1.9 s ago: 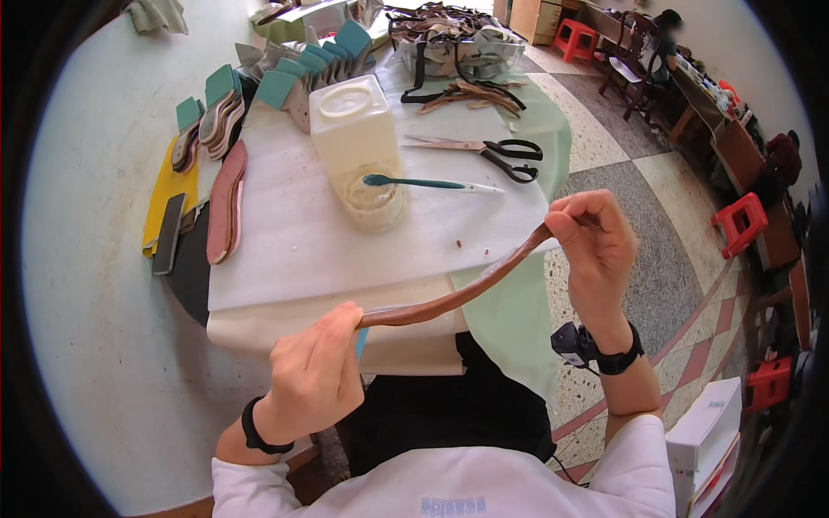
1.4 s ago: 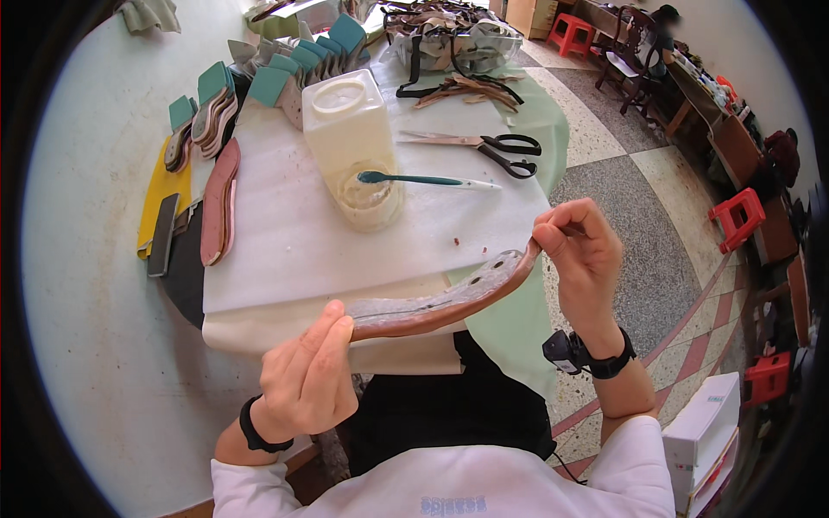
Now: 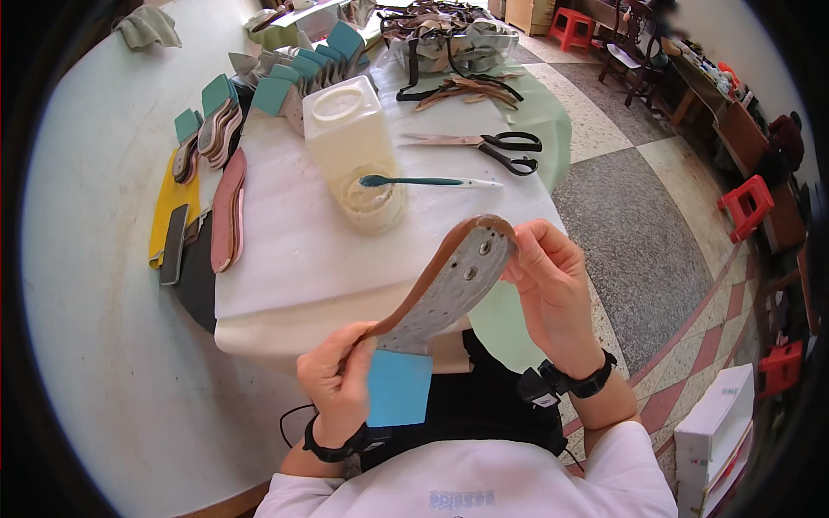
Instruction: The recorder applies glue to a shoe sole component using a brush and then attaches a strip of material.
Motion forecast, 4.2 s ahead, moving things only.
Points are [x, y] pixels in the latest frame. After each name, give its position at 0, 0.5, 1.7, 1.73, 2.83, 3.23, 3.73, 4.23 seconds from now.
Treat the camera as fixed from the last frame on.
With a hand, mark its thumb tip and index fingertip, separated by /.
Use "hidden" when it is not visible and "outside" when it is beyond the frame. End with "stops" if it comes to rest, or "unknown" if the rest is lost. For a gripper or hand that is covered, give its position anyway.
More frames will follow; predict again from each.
grey insole with brown edge trim and blue tip: [431, 303] [445, 301] [564, 366] [562, 364] [549, 341] [570, 298] [546, 329] [538, 328]
left hand: [367, 338]/[370, 324] [385, 335]/[388, 319] [593, 321]/[593, 311] [599, 317]/[598, 310] [576, 303]/[566, 280] [550, 293]/[556, 236] [553, 306]/[553, 229] [540, 297]/[543, 225]
right hand: [526, 235]/[511, 248] [520, 235]/[501, 242] [613, 258]/[590, 272] [609, 259]/[588, 272] [597, 258]/[583, 267] [587, 258]/[571, 263] [585, 252]/[566, 255] [581, 251]/[562, 244]

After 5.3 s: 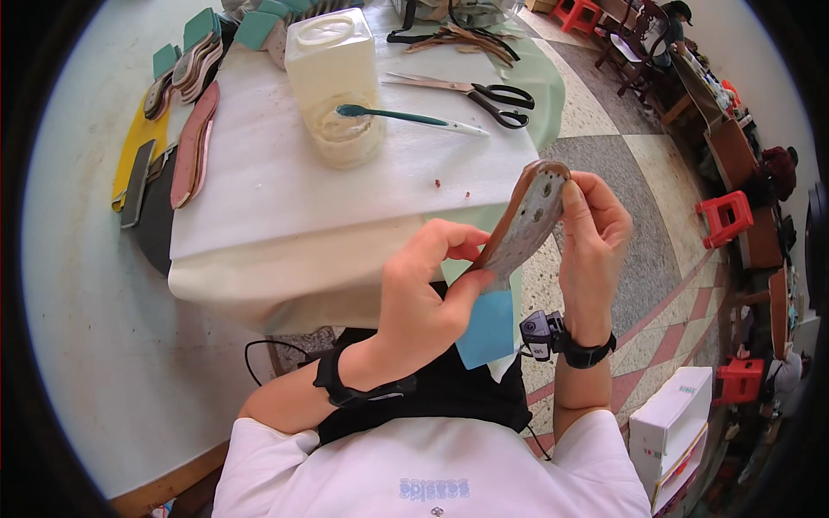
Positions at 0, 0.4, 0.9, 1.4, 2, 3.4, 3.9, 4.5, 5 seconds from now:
grey insole with brown edge trim and blue tip: [506, 253] [507, 257] [503, 265] [499, 250] [443, 206] [469, 195] [440, 197] [421, 241] [408, 255]
left hand: [479, 278]/[483, 244] [481, 274]/[489, 256] [482, 269]/[485, 258] [474, 272]/[480, 234] [398, 231]/[414, 178] [414, 215]/[435, 176] [392, 200]/[425, 178] [455, 200]/[449, 214] [436, 213]/[436, 219]
right hand: [567, 184]/[556, 182] [566, 187]/[558, 185] [553, 186]/[544, 187] [554, 166]/[541, 171] [522, 140]/[507, 137] [502, 195]/[497, 179] [494, 183]/[489, 165] [486, 196]/[488, 185] [472, 197]/[468, 187]

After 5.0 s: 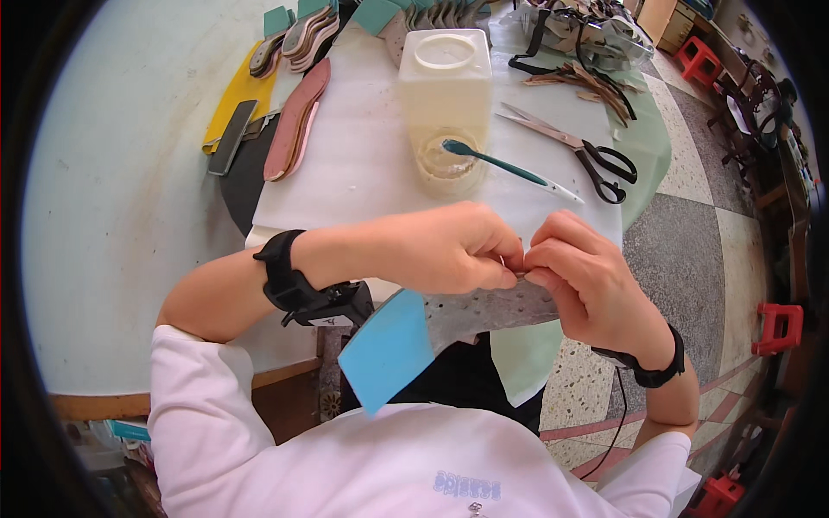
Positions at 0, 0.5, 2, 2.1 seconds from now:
grey insole with brown edge trim and blue tip: [466, 312] [467, 311] [482, 321] [483, 321]
left hand: [503, 284]/[503, 285] [474, 290]/[496, 282] [493, 307]/[512, 298] [494, 306]/[512, 299]

